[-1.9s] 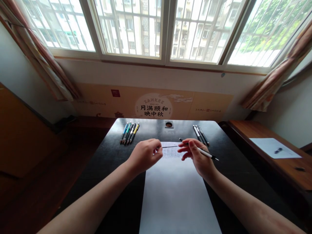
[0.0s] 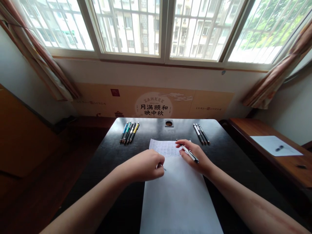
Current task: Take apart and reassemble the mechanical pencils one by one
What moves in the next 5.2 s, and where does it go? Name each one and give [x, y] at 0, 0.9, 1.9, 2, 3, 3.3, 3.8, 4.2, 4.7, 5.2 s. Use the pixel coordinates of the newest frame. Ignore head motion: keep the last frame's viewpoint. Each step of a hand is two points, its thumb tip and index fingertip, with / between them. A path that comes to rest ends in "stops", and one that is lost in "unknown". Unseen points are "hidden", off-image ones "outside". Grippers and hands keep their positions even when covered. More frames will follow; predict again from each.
white pen barrel with black grip: [188, 153] [183, 155] [179, 149] [176, 155] [179, 170] stops
thin dark pen refill: [163, 167] [162, 168] [153, 167] stops
small metal spring: hidden hidden [159, 150] [161, 150] [166, 157] [170, 158] [170, 157] [166, 164] stops
left hand: [160, 169]/[156, 174] [158, 168]/[153, 173] [156, 150]/[153, 155] [157, 151]/[154, 155] [161, 158]/[160, 160] [165, 159]/[163, 162] [166, 156]/[163, 159] [157, 141]/[156, 146] stops
right hand: [181, 152]/[176, 144] [180, 151]/[175, 143] [182, 153]/[178, 145] [181, 155]/[175, 153] [184, 160]/[177, 162] [174, 161]/[173, 159] [172, 159]/[172, 160] [169, 160]/[166, 165] [167, 164]/[165, 167] [170, 162]/[169, 161]

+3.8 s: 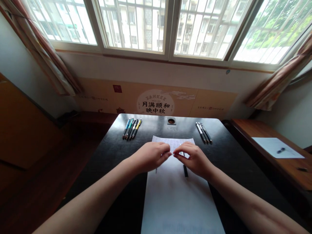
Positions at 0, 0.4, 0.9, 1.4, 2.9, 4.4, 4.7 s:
small metal spring: [173, 154] [168, 160] stops
silver cone pen tip: hidden hidden hidden hidden [186, 147] [194, 159] [194, 159]
left hand: [169, 153]/[165, 155] [160, 138]/[159, 142] [161, 138]/[159, 142] [161, 138]/[158, 143] [169, 144]/[161, 156] [151, 135]/[151, 143] [148, 138]/[152, 141]
right hand: [175, 155]/[174, 157] [171, 157]/[168, 161] [169, 160]/[167, 163] [173, 158]/[172, 158] [188, 151]/[186, 150] [194, 137]/[191, 137] [200, 144]/[198, 144]

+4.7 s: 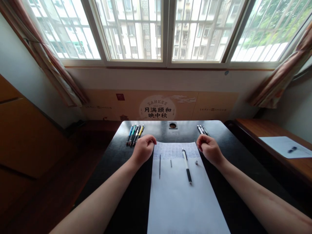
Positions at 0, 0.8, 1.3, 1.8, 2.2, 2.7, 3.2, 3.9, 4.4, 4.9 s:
thin dark pen refill: [160, 166] [160, 166] [160, 166] [160, 166] [160, 166] [160, 166] [159, 169] [172, 153] [177, 151] [177, 152]
small metal spring: [171, 163] [171, 163] [171, 163] [171, 163] [171, 163] [171, 163] [177, 158] [185, 151] [184, 149] hidden
left hand: [151, 143]/[155, 146] [153, 150]/[157, 154] [155, 148]/[158, 153] [155, 148]/[158, 152] [155, 147]/[159, 152] [158, 150]/[163, 154] [158, 165]/[162, 167] [167, 153]/[171, 154] [171, 154]/[175, 155] [172, 155]/[175, 154]
right hand: [202, 147]/[200, 147] [204, 150]/[201, 151] [197, 149]/[194, 153] [193, 150]/[188, 153] [184, 161]/[175, 161] [181, 167]/[171, 167] [180, 167]/[178, 170] [190, 146]/[190, 147] [191, 145]/[191, 146] [188, 149]/[187, 149]

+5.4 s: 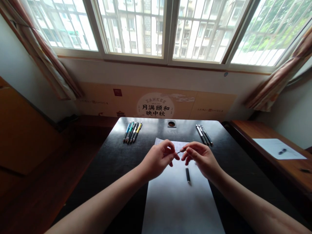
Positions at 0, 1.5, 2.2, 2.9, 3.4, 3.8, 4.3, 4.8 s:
white pen barrel with black grip: [187, 169] [185, 164] [179, 154] [181, 154] [180, 154] [180, 154] [179, 154] [170, 150]
thin dark pen refill: [179, 152] [197, 143] [196, 144] [191, 148] [188, 150] hidden hidden hidden
left hand: [176, 156]/[173, 155] [181, 164]/[182, 167] [179, 156]/[180, 160] [179, 158]/[183, 159] [178, 158]/[183, 158] [178, 158]/[183, 158] [179, 157]/[183, 157] [172, 145]/[174, 143]
right hand: [187, 151]/[184, 150] [204, 133]/[204, 136] [210, 133]/[208, 136] [196, 146]/[193, 146] [189, 150]/[187, 150] [189, 149]/[188, 151] [188, 150]/[186, 143] [198, 165]/[193, 160]

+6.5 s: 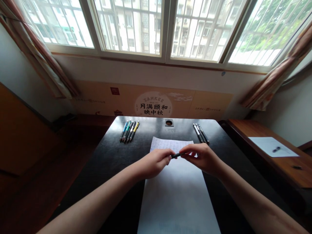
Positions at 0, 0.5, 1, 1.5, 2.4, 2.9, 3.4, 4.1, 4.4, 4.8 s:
white pen barrel with black grip: [174, 156] [175, 156] [172, 153] [170, 150] [164, 145] [162, 143] [172, 149] [175, 157] stops
silver cone pen tip: [180, 154] [181, 156] [199, 167] [198, 170] [182, 168] [180, 166] [187, 143] [183, 155] [183, 155] [181, 157]
left hand: [171, 159]/[176, 162] [171, 158]/[177, 157] [169, 155]/[174, 153] [169, 152]/[172, 151] [166, 143]/[169, 142] [162, 138]/[165, 135] [175, 153]/[176, 151] [172, 160]/[178, 159] stops
right hand: [182, 158]/[179, 156] [179, 155]/[183, 164] [185, 148]/[183, 145] [198, 171]/[200, 166] [187, 171]/[183, 172] [181, 170]/[180, 170] [190, 150]/[185, 146] [187, 158]/[184, 157] [187, 159]/[183, 156] [185, 160]/[181, 158]

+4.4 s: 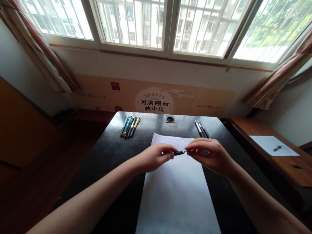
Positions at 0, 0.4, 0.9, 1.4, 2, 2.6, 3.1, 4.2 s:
left hand: [174, 157]/[180, 157] [173, 157]/[179, 157] [173, 156]/[179, 154] [171, 153]/[177, 151] [172, 156]/[177, 154] [171, 156]/[177, 154] [171, 156]/[177, 154] [171, 149]/[173, 149]
right hand: [189, 155]/[185, 152] [187, 156]/[183, 155] [182, 152]/[186, 158] [184, 154]/[182, 148] [183, 156]/[182, 157] [183, 149]/[186, 160] [180, 151]/[185, 158] [179, 145]/[177, 151]

